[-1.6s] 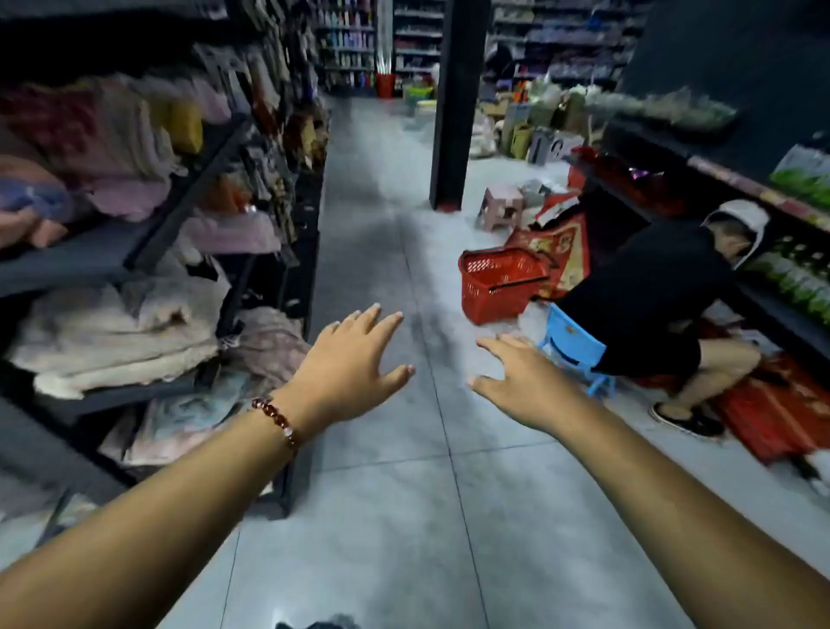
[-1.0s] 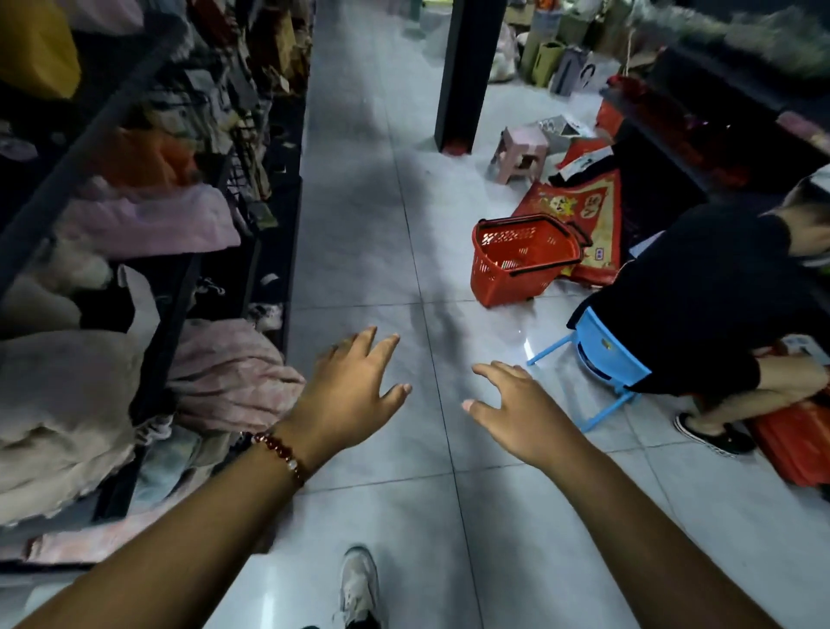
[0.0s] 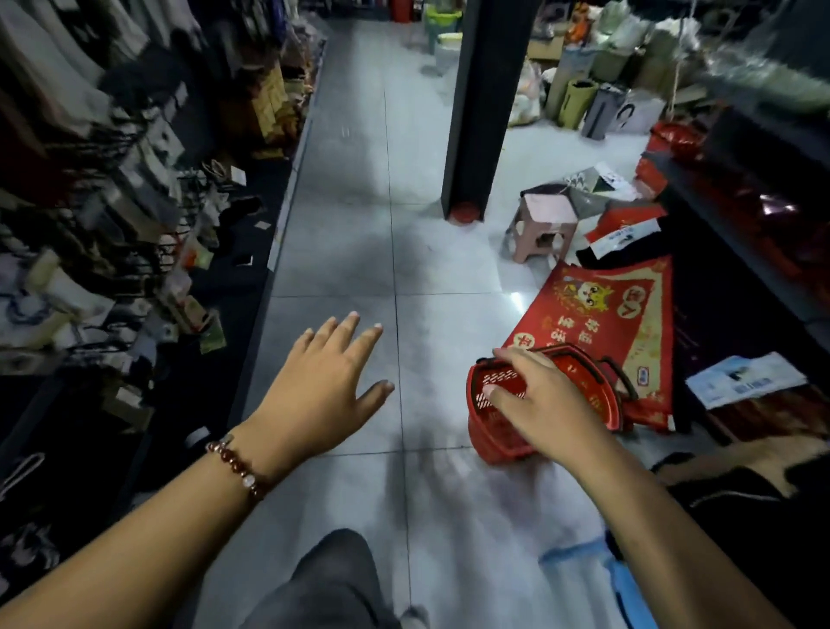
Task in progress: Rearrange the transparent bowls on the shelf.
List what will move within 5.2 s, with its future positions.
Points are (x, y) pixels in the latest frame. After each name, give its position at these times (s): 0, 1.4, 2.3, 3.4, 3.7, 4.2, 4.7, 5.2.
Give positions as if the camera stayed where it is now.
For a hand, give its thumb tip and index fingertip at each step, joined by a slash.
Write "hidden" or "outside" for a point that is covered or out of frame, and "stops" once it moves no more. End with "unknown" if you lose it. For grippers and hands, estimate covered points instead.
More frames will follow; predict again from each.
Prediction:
left hand: (392, 380)/(377, 317) (548, 72)/(545, 71) (675, 29)/(695, 17) (809, 41)/outside (796, 47)/(818, 36) (821, 56)/outside outside outside
right hand: (486, 387)/(491, 349) (573, 92)/(582, 87) (691, 38)/(714, 32) (819, 48)/outside (816, 55)/outside outside outside outside

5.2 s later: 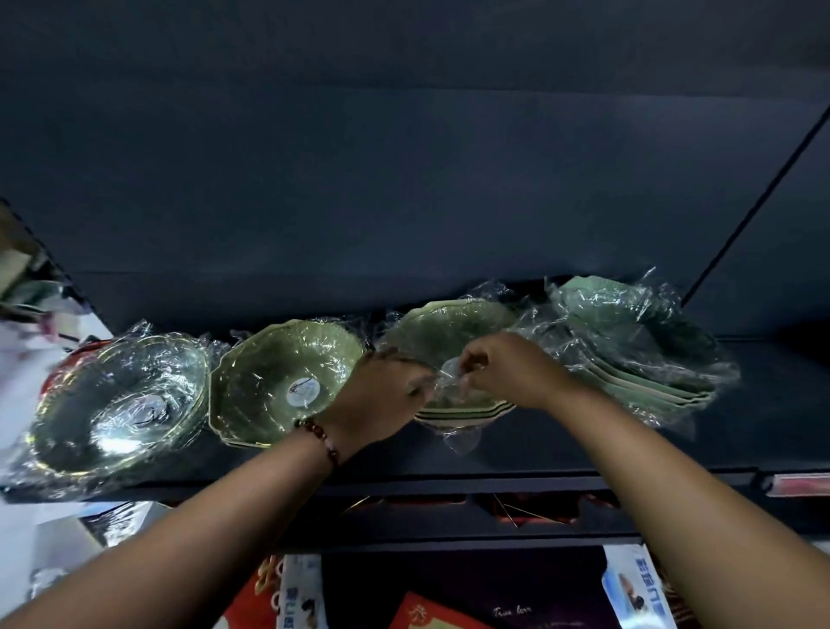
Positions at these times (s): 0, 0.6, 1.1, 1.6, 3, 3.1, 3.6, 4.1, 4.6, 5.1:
transparent bowl in plastic wrap: (451, 350) (467, 340) (476, 306) (428, 322) (132, 401) (139, 402) (142, 393) stops
transparent bowl in plastic wrap: hidden hidden hidden hidden (483, 364) (483, 364) (483, 364) (483, 364) (471, 366) (460, 351)
left hand: (433, 382)/(433, 382) (465, 358)/(456, 350) (464, 372)/(485, 361) (404, 336)/(344, 290) (47, 449)/(5, 426) (56, 452)/(13, 428) (55, 424)/(5, 393) (305, 401)/(317, 357) (410, 400)/(419, 394) (391, 401)/(408, 406)
right hand: (464, 378)/(458, 375) (492, 325)/(484, 322) (544, 327)/(541, 330) (478, 378)/(478, 367) (143, 416)/(175, 364) (147, 416)/(176, 366) (146, 412)/(173, 363) (339, 394)/(358, 345) (451, 417)/(473, 370) (501, 384)/(505, 380)

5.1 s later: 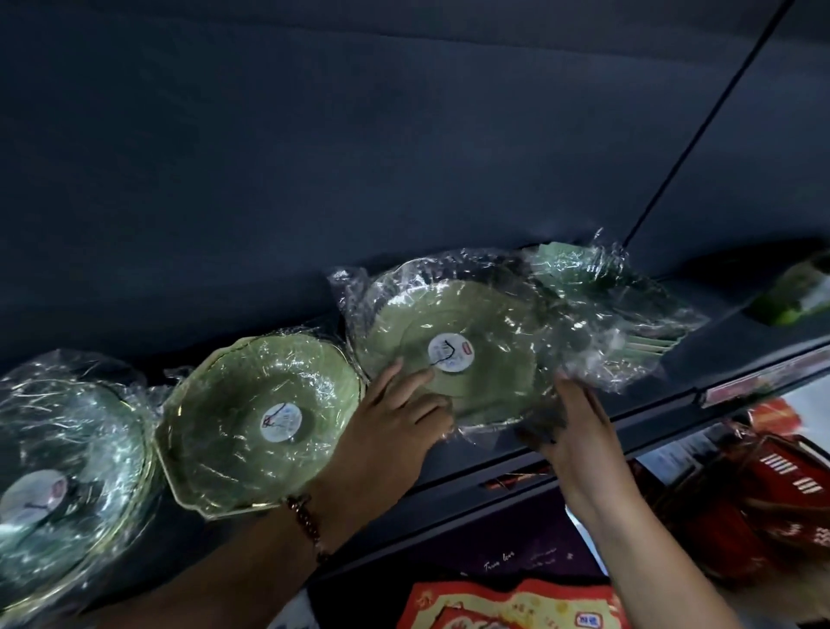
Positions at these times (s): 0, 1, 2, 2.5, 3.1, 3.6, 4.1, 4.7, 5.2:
transparent bowl in plastic wrap: (451, 340) (239, 403) (20, 481) outside stops
transparent bowl in plastic wrap: (268, 418) (268, 418) (268, 418) (268, 418) (268, 418) (264, 423) (257, 429) (262, 441) (122, 464)
left hand: (430, 418)/(445, 418) (134, 488)/(100, 451) outside outside (268, 519)/(267, 470) (265, 517)/(266, 502) (265, 499)/(257, 499) (273, 556)/(276, 505) (39, 575)/outside
right hand: (549, 374)/(539, 367) (299, 433)/(304, 431) (99, 491)/(146, 422) (106, 500)/(144, 427) (295, 518)/(300, 455) (310, 516)/(323, 453) (317, 474)/(334, 432) (344, 482)/(344, 459) (243, 498)/(231, 455)

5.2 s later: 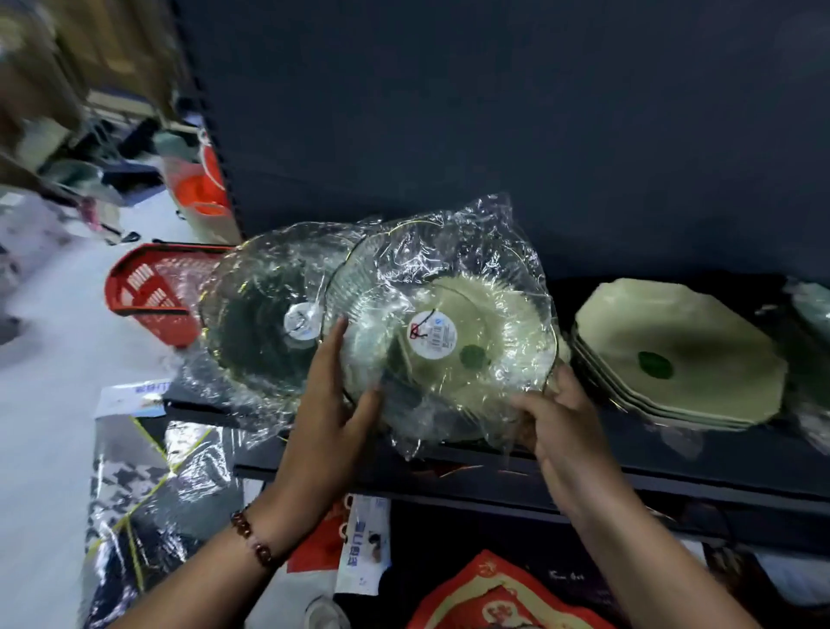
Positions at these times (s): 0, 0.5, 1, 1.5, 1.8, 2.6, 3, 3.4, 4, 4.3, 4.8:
transparent bowl in plastic wrap: (438, 327) (310, 298) (310, 313) (291, 305) stops
transparent bowl in plastic wrap: outside outside outside outside outside outside outside outside outside outside (631, 334)
left hand: (388, 379)/(351, 314) (239, 345)/(206, 304) (252, 361)/(218, 327) (280, 356)/(249, 310) (505, 357)/(486, 299) outside outside outside outside outside (657, 386)/(688, 357)
right hand: (508, 394)/(511, 356) (378, 318)/(400, 266) (378, 337)/(395, 279) (382, 335)/(403, 280) (538, 349)/(552, 287) outside outside outside outside outside (785, 399)/(776, 382)

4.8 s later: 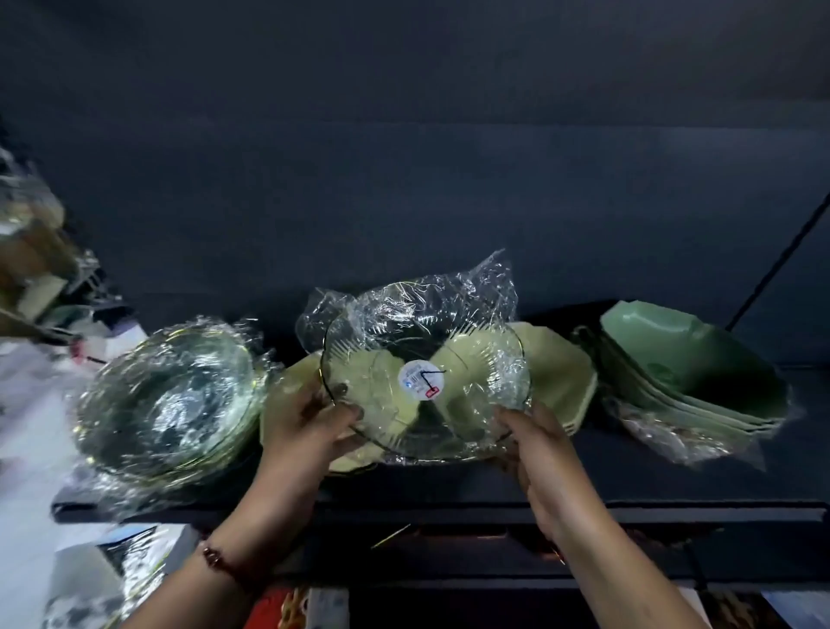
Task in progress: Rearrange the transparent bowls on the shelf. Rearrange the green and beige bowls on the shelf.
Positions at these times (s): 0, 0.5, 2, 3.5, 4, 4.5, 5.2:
transparent bowl in plastic wrap: (424, 371) (231, 374) (181, 398) stops
pale yellow-green octagonal bowl: (521, 379) (521, 379) (521, 379) (488, 383) (444, 396) (338, 383) (326, 399)
left hand: (364, 408)/(363, 380) (128, 411)/(118, 382) (192, 433)/(201, 398) (470, 413)/(472, 411) (379, 431)/(388, 426) (299, 441)/(309, 437) (343, 462)/(340, 467)
right hand: (490, 402)/(492, 389) (263, 393)/(264, 385) (242, 427)/(262, 377) (574, 416)/(583, 409) (530, 413)/(534, 405) (388, 411)/(402, 396) (367, 459)/(367, 421)

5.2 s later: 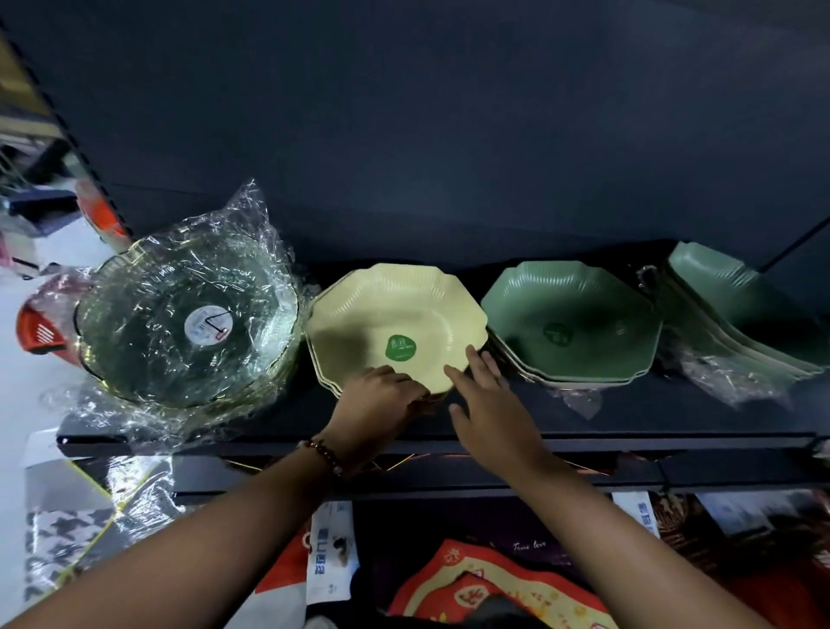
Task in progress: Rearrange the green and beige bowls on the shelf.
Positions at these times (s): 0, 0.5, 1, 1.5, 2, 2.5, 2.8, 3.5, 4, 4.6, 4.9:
green octagonal bowl: (571, 323) (571, 323) (571, 323) (559, 321) (571, 331) (559, 327) (493, 328) (395, 332) stops
left hand: (433, 401)/(419, 403) (409, 411)/(412, 404) (474, 409)/(487, 387) (568, 387)/(564, 373) (592, 374)/(582, 374) (564, 376)/(553, 366) (491, 398)/(481, 386) (349, 400)/(357, 390) (394, 415)/(393, 388) (560, 396)/(560, 358) (579, 396)/(575, 396)
right hand: (453, 397)/(447, 357) (441, 403)/(432, 379) (502, 397)/(498, 356) (616, 403)/(629, 357) (677, 381)/(677, 369) (656, 385)/(657, 336) (593, 383)/(577, 364) (464, 396)/(442, 389) (453, 403)/(434, 388) (622, 408)/(620, 368) (685, 403)/(696, 370)

